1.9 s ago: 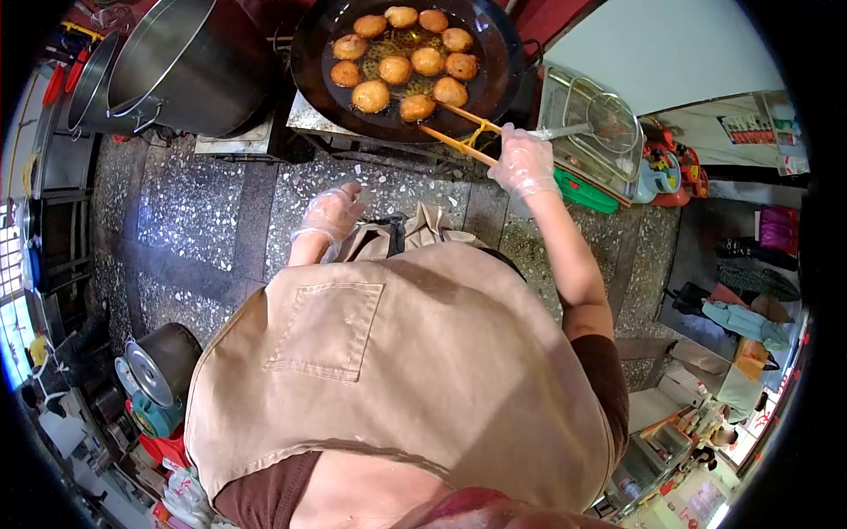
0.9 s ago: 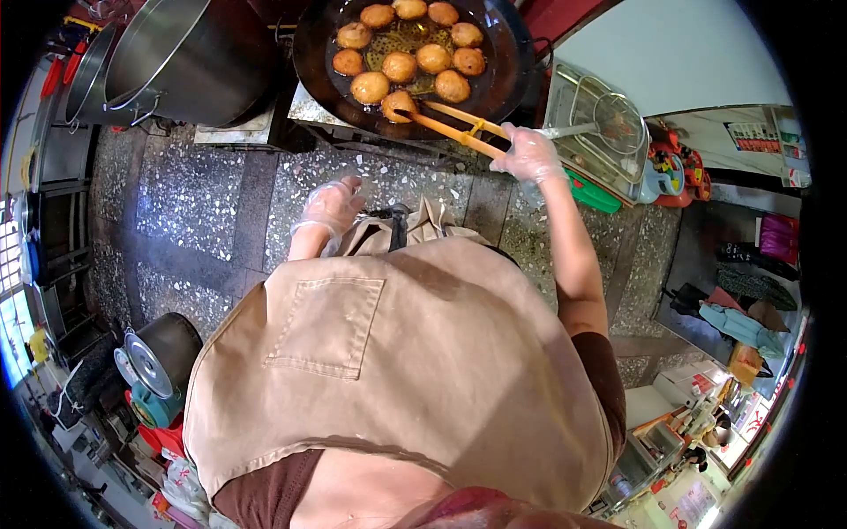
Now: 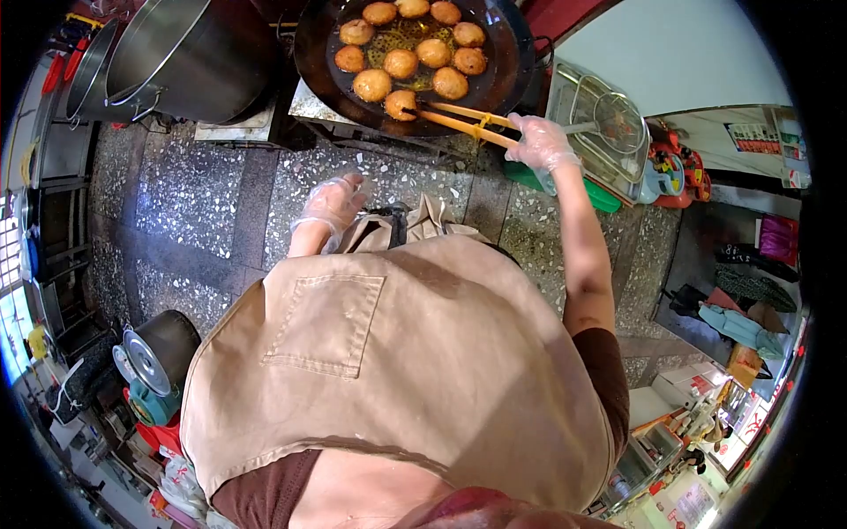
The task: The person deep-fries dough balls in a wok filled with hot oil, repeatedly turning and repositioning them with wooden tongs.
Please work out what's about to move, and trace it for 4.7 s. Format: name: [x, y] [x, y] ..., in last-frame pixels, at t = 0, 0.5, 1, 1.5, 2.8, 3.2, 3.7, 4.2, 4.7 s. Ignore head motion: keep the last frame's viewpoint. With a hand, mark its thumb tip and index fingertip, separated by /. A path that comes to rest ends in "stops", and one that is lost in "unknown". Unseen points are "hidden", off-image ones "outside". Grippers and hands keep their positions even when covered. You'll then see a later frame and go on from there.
wooden tongs: [474, 126] [473, 122] [463, 119] [462, 117] [459, 101] [456, 100] stops
fried dough ball: [401, 104] [399, 102] [399, 96] [400, 91] [408, 76] [408, 75] [406, 79] [413, 72] [408, 65]
right hand: [512, 157]/[514, 119] [504, 154]/[516, 124] [493, 152]/[504, 122] [489, 145]/[502, 119] [489, 134]/[502, 100] [487, 133]/[500, 105] [480, 141]/[496, 114] [480, 134]/[496, 110] [475, 139]/[494, 108]

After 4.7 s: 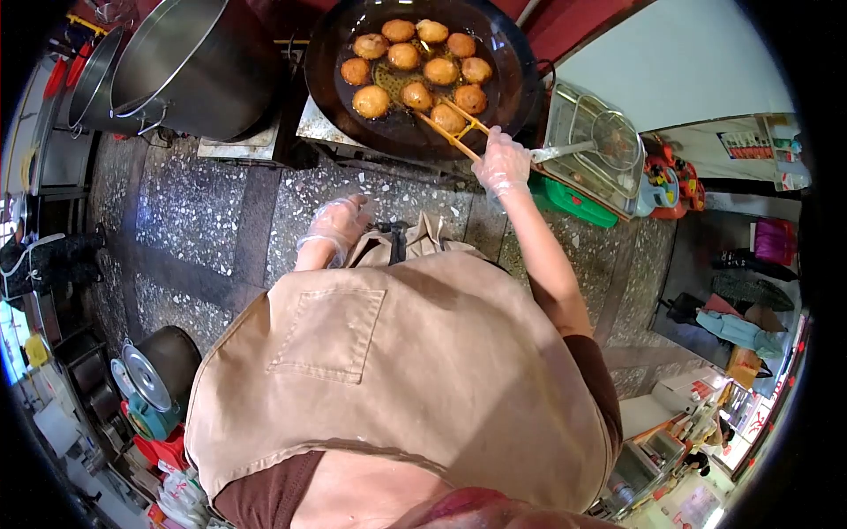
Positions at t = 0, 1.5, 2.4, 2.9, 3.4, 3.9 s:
wooden tongs: [458, 130] [438, 138] [454, 141] [450, 155] [460, 147] [466, 140]
fried dough ball: [447, 118] [441, 120] [440, 119] [439, 120] [439, 121] [431, 112]
left hand: [366, 216]/[363, 201] [319, 186]/[320, 172] [327, 192]/[329, 176] stops
right hand: [480, 163]/[498, 132] [451, 180]/[480, 145] [461, 189]/[502, 155] [457, 199]/[500, 164] [479, 176]/[499, 160] [470, 157]/[484, 174]

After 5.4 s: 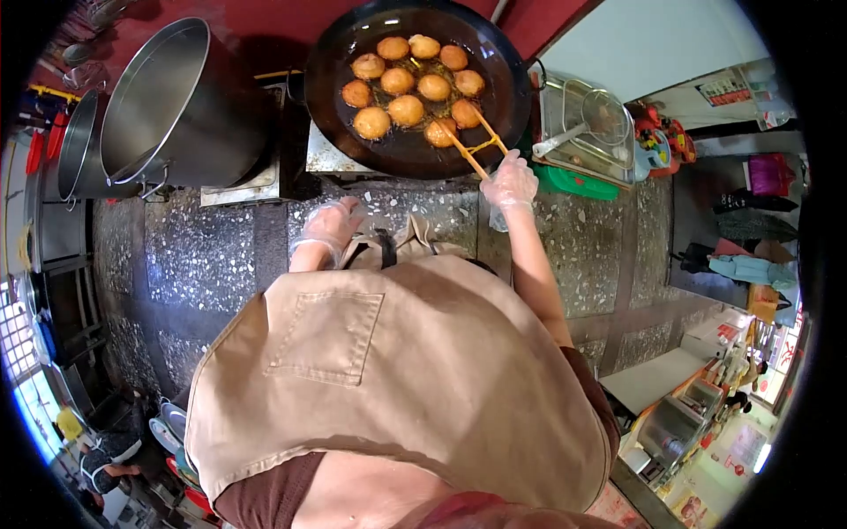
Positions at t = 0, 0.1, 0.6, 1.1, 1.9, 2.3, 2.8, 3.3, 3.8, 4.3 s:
wooden tongs: [478, 143] [477, 139] [472, 107] [467, 108] [404, 158] [394, 156] [393, 154] [398, 156] [401, 173] [412, 173]
left hand: [359, 217]/[354, 201] [357, 218]/[351, 201] [346, 222]/[338, 206] [351, 216]/[344, 204] [310, 220]/[310, 207] [308, 220]/[308, 207] unknown
right hand: [489, 181]/[518, 153] [489, 173]/[517, 143] [487, 145]/[520, 112] [473, 157]/[508, 135] [415, 194]/[431, 196] [394, 188]/[416, 191] [412, 182]/[425, 174] [407, 201]/[441, 182] [402, 223]/[438, 209] [404, 222]/[448, 202]

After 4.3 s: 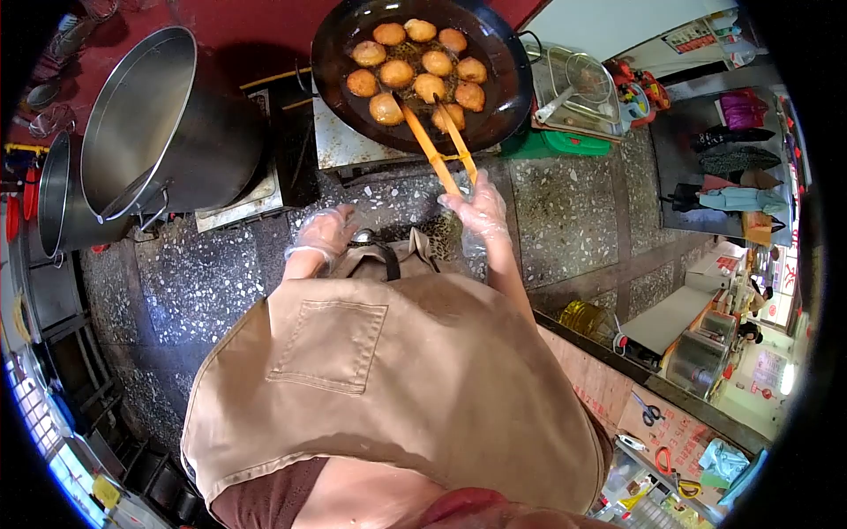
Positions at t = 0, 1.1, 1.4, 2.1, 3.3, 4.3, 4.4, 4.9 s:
wooden tongs: [442, 151] [483, 114] [483, 113] [491, 119] [464, 107] [486, 117] [492, 114] [498, 109]
fried dough ball: [429, 87] [435, 85] [440, 86] [454, 83] [432, 87] [442, 114] [444, 111] [451, 107]
fried dough ball: [386, 108] [419, 90] stops
left hand: [355, 224]/[351, 208] [389, 199]/[381, 186] stops
right hand: [445, 200]/[479, 175] [495, 147]/[515, 138] [500, 147]/[520, 133] [512, 149]/[528, 113] [481, 135]/[493, 139] [520, 141]/[525, 125] [522, 140]/[527, 125] [531, 131]/[532, 119]

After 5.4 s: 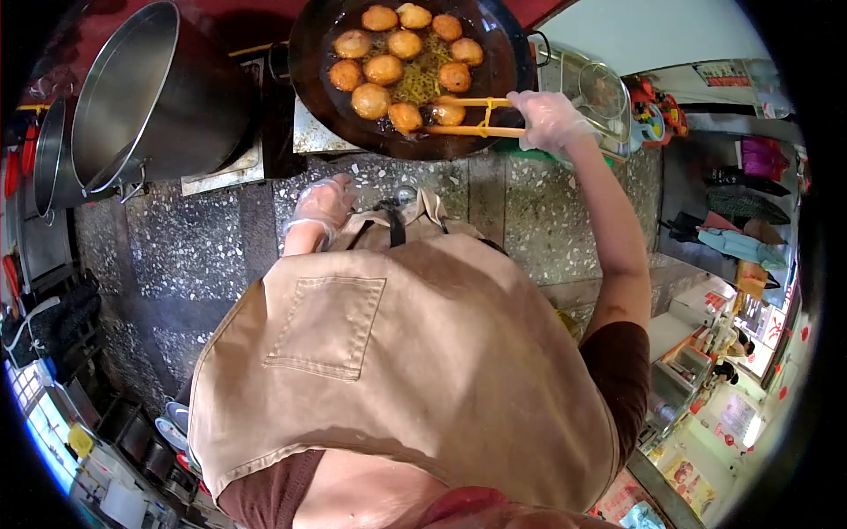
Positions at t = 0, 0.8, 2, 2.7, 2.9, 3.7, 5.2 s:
wooden tongs: [479, 116] [445, 133] [444, 139] [437, 143] [438, 142] [439, 146] [469, 136]
left hand: [353, 195]/[347, 180] [351, 197]/[346, 179] [358, 195]/[352, 179] [356, 194]/[352, 178] [357, 191]/[352, 177] [355, 192]/[348, 190] [382, 200]/[383, 205]
right hand: [532, 138]/[516, 101] [474, 170]/[484, 133] [466, 178]/[479, 144] [466, 183]/[481, 147] [466, 183]/[480, 147] [468, 186]/[479, 150] [485, 187]/[510, 147]

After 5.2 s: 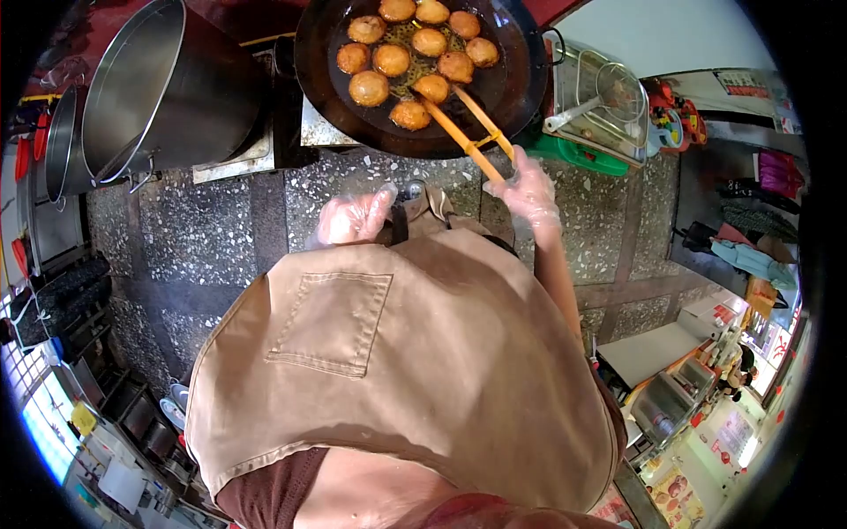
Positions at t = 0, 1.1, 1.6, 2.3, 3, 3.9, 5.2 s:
wooden tongs: [476, 135] [486, 136] [484, 137] [472, 142] [441, 134] [460, 103] [462, 97]
fried dough ball: [410, 114] [410, 114] [410, 114] [403, 107] [402, 106] [422, 75] [423, 68]
fried dough ball: [431, 89] [431, 89] [431, 89] [431, 89] [431, 89] [456, 101] [455, 102]
left hand: [381, 200]/[382, 204] [372, 195]/[385, 153] [364, 202]/[375, 169] [365, 196]/[387, 183] [374, 194]/[388, 182] [377, 200]/[395, 185] [373, 193]/[395, 176]
right hand: [490, 189]/[518, 148] [501, 191]/[531, 152] [496, 190]/[529, 150] [490, 193]/[518, 151] [467, 170]/[485, 140] [484, 140]/[501, 112] [479, 137]/[504, 102]

